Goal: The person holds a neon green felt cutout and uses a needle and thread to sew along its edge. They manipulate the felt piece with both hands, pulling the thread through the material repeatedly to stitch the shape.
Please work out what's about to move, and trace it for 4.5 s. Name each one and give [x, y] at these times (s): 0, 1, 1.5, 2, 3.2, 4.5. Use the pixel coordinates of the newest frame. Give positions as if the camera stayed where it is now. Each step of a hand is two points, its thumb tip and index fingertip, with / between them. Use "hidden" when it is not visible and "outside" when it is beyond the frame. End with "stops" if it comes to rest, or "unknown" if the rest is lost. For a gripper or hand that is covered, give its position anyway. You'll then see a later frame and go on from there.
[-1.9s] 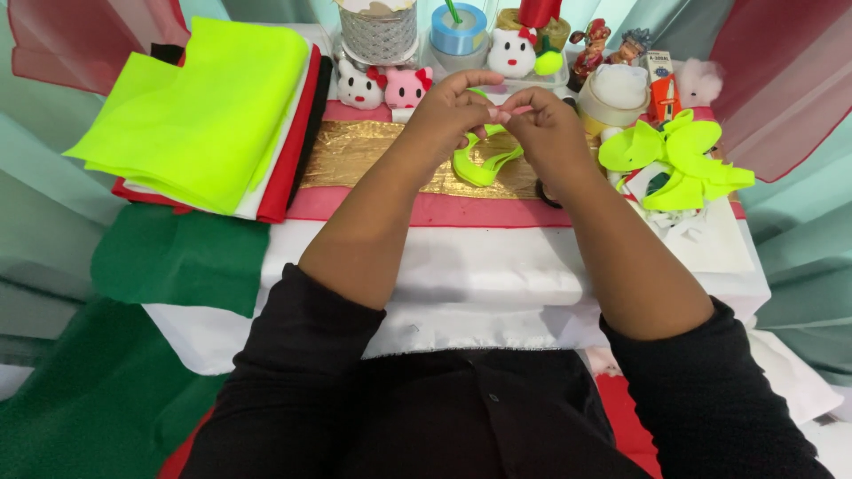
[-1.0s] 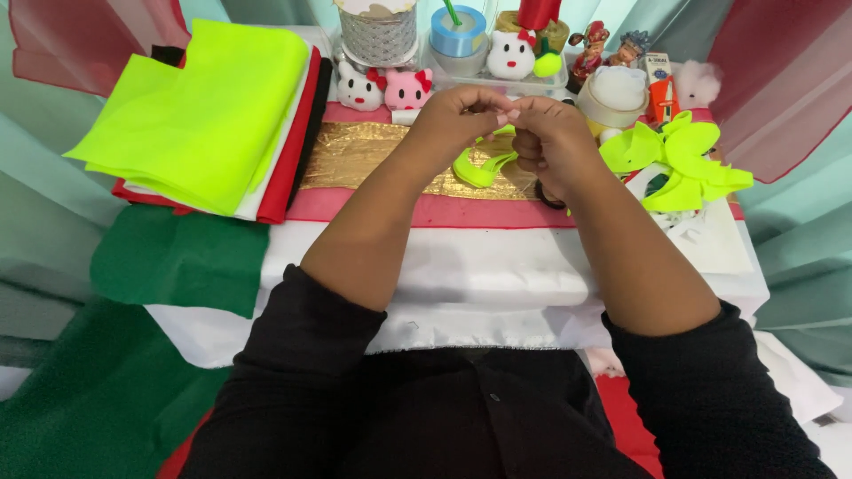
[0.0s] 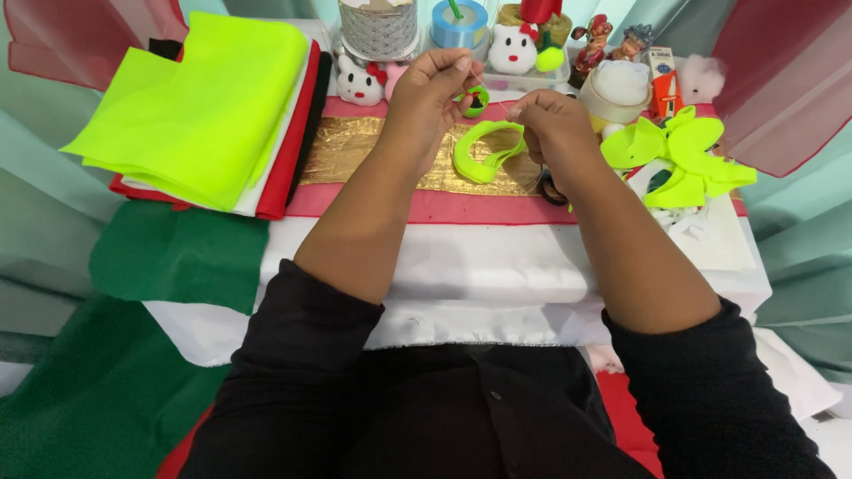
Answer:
needle with white thread: [494, 90] [484, 106] [507, 102] [510, 104] [504, 107] [501, 112]
left hand: [466, 64]/[468, 58] [476, 70]/[473, 66] [496, 112]/[496, 91] [507, 113]/[507, 118] [502, 104]/[507, 113] [491, 105]/[495, 94]
right hand: [513, 112]/[515, 120] [501, 126]/[498, 137] [524, 91]/[520, 96] [517, 96]/[512, 92] [506, 105]/[504, 106] [501, 112]/[498, 103]

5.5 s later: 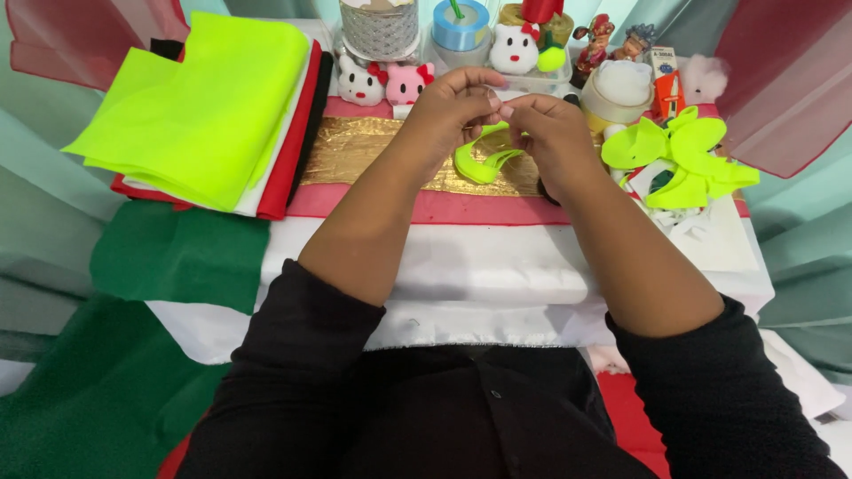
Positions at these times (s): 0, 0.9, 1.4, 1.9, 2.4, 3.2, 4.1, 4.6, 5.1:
needle with white thread: [502, 108] [499, 109] [501, 104] [501, 107] [492, 110] [483, 123] [494, 114] [500, 112] [523, 110]
left hand: [499, 98]/[505, 84] [494, 98]/[500, 79] [495, 98]/[501, 75] [493, 99]/[504, 79] [481, 82]/[488, 59] [463, 86]/[476, 59] [464, 98]/[485, 82] [466, 97]/[485, 84] [502, 121]/[523, 105]
right hand: [503, 109]/[498, 113] [500, 112]/[500, 111] [506, 109]/[504, 116] [506, 113]/[497, 116] [503, 123]/[499, 130] [496, 139]/[491, 146] [524, 125]/[520, 135] [525, 108]/[523, 115] [535, 101]/[533, 107]

